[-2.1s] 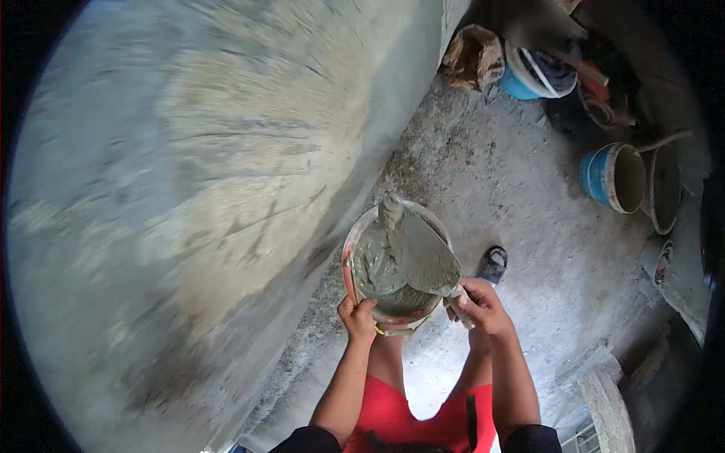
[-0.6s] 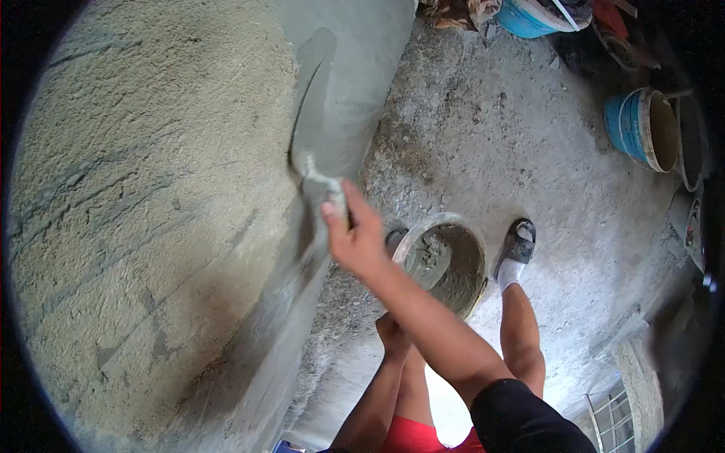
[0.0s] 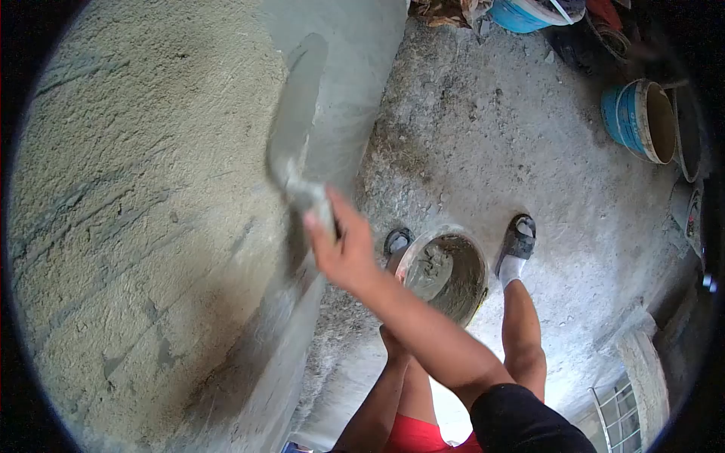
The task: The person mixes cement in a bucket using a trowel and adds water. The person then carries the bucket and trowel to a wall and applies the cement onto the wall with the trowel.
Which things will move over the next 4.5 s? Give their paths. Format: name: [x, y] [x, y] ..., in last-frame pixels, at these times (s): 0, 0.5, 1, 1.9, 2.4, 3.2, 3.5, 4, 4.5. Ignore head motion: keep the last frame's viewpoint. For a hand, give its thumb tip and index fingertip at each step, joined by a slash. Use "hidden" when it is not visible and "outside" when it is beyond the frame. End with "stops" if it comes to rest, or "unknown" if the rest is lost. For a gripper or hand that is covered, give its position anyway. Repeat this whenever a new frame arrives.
orange bucket of cement: [439, 275] [437, 275] [437, 276] [436, 267] [423, 244] [427, 254] [407, 266] [432, 300] [434, 284]
pointed metal trowel: [293, 153] [257, 191] [268, 202] [462, 272] [466, 209] [472, 289] [422, 215] [305, 222] [296, 235]
left hand: [400, 310]/[398, 322] [400, 308]/[389, 311] [401, 320]/[401, 321] [408, 305]/[406, 306] [394, 291]/[393, 298] [386, 307]/[380, 314] [394, 308]/[393, 307] [400, 315]/[401, 324] [413, 329]/[405, 324]
right hand: [311, 221]/[323, 192] [294, 267]/[300, 232] [305, 274]/[307, 242] [498, 306]/[494, 288] [509, 234]/[508, 222] [526, 286]/[514, 303] [472, 269]/[451, 261] [327, 278]/[332, 252] [327, 290]/[328, 271]

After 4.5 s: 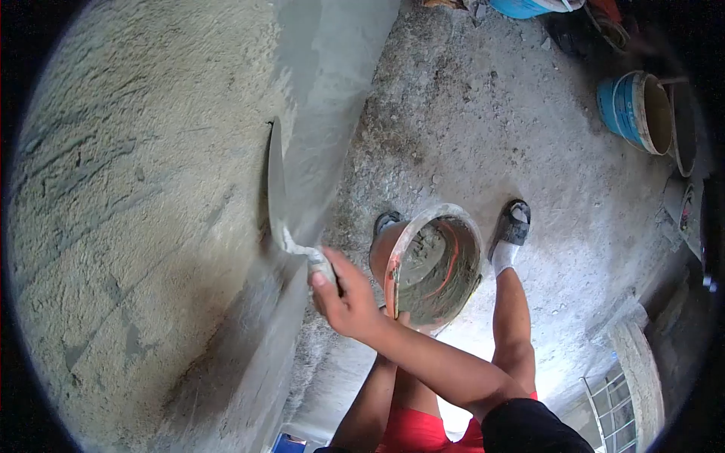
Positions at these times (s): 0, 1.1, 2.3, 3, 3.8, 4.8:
orange bucket of cement: [427, 267] [435, 255] [428, 243] [401, 257] [419, 255] [428, 240]
pointed metal trowel: [282, 210] [418, 290] [477, 288] [277, 183] [310, 208] [457, 220]
left hand: [406, 314]/[397, 310] [403, 296]/[402, 298] [385, 274]/[381, 294] [376, 303]/[360, 293] [396, 303]/[379, 289] [402, 289]/[398, 299]
right hand: [316, 270]/[316, 249] [467, 320]/[459, 300] [527, 286]/[522, 298] [293, 245]/[305, 218] [333, 272]/[340, 250] [505, 237]/[498, 226]

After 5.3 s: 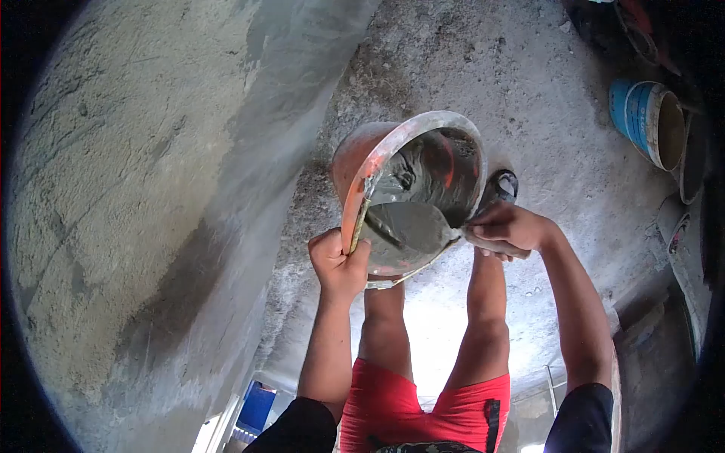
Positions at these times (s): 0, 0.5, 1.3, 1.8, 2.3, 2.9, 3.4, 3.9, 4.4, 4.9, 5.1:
orange bucket of cement: [408, 195] [372, 172] [399, 225] [400, 199] [393, 200] [399, 212] [393, 213] [387, 197] [415, 194] [397, 176] [366, 164]
pointed metal trowel: [419, 229] [442, 189] [316, 115] [286, 70] [282, 63] [220, 141] [189, 168] [436, 234] [424, 221] [443, 221] [422, 198]
left hand: [362, 241]/[357, 250] [341, 232]/[337, 230] [364, 262]/[361, 267] [360, 244]/[354, 255] [356, 251]/[355, 261] [365, 254]/[365, 254] [365, 252]/[360, 252] [359, 243]/[358, 246] [376, 242]/[368, 254] [346, 241]/[343, 242] [326, 237]/[321, 229]
right hand: [477, 233]/[475, 243] [498, 243]/[479, 247] [306, 170]/[317, 157] [273, 148]/[291, 123] [274, 132]/[286, 118] [226, 210]/[239, 179] [233, 257]/[236, 212] [510, 260]/[501, 236] [456, 235]/[465, 236] [506, 243]/[502, 253] [488, 246]/[460, 236]

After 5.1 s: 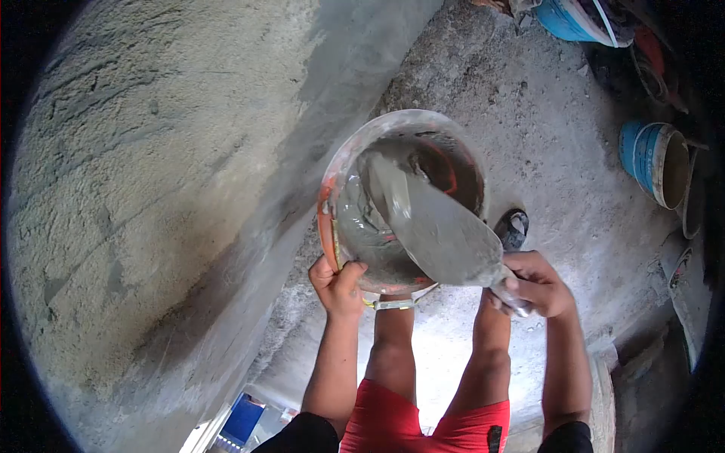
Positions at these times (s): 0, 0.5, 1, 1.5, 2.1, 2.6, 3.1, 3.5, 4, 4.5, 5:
orange bucket of cement: [401, 202] [375, 226] [405, 257] [400, 245] [407, 251] [402, 249] [408, 257] [406, 261] [402, 249] [413, 250] [405, 252]
pointed metal trowel: [451, 238] [276, 162] [256, 175] [262, 177] [273, 131] [285, 164] [326, 181] [236, 209] [227, 162] [292, 131] [288, 161]
left hand: [358, 264]/[354, 257] [324, 258]/[326, 242] [340, 280]/[343, 275] [362, 291]/[363, 285] [365, 291]/[362, 297] [368, 290]/[366, 284] [360, 295]/[358, 295] [371, 301]/[371, 296] [361, 287]/[366, 290] [369, 292]/[366, 294] [364, 278]/[362, 278]
right hand: [505, 283]/[480, 273] [292, 242]/[317, 207] [284, 252]/[304, 213] [293, 260]/[309, 222] [299, 206]/[322, 170] [288, 245]/[308, 207] [325, 241]/[337, 221] [290, 276]/[304, 235] [285, 243]/[300, 196] [320, 202]/[332, 177] [306, 226]/[314, 202]

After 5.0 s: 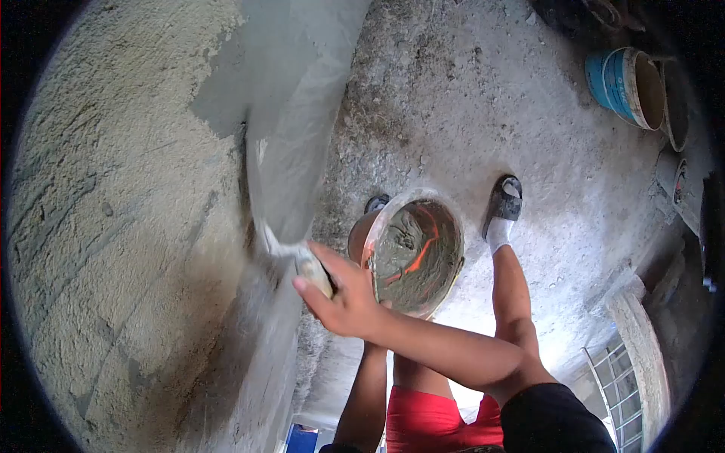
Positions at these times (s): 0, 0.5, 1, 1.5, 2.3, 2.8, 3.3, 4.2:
orange bucket of cement: [408, 253] [408, 257] [422, 248] [486, 279] outside outside outside outside
pointed metal trowel: [263, 206] [261, 282] [466, 207] [568, 319] [645, 312] [615, 333] [622, 406] hidden
left hand: [376, 290]/[374, 290] [388, 304]/[382, 288] [401, 292]/[401, 286] [449, 335]/[448, 328] outside outside outside outside
right hand: [301, 266]/[301, 239] [315, 342]/[312, 307] [492, 243]/[488, 227] [581, 362]/[579, 351] [634, 335]/[635, 336] [608, 343]/[608, 347] [623, 410]/[623, 398] unknown

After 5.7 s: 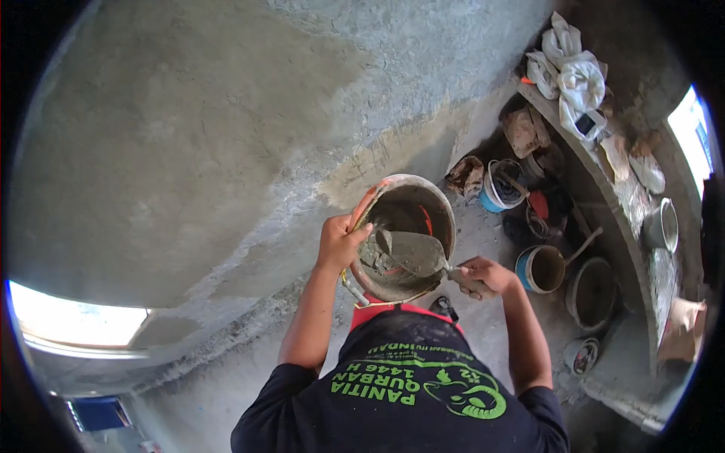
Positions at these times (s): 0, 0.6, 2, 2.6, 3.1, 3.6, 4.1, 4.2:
orange bucket of cement: [402, 238] [400, 237] [379, 274] [372, 277] [374, 284] [375, 279] [371, 285] [369, 278]
pointed metal trowel: [421, 256] [417, 264] [352, 204] [371, 210] [372, 213] [372, 215] [374, 204] [366, 191]
left hand: [369, 229]/[362, 237] [376, 244]/[374, 243] [360, 281]/[362, 280] [354, 282]/[353, 277] [351, 290]/[351, 290] [355, 281]/[353, 279] [349, 292]/[347, 289] [354, 285]/[354, 283]
right hand: [461, 271]/[457, 284] [425, 288]/[422, 285] [352, 223]/[355, 220] [361, 225]/[363, 224] [362, 225]/[365, 224] [362, 226]/[361, 226] [365, 218]/[365, 217] [363, 208]/[366, 205]

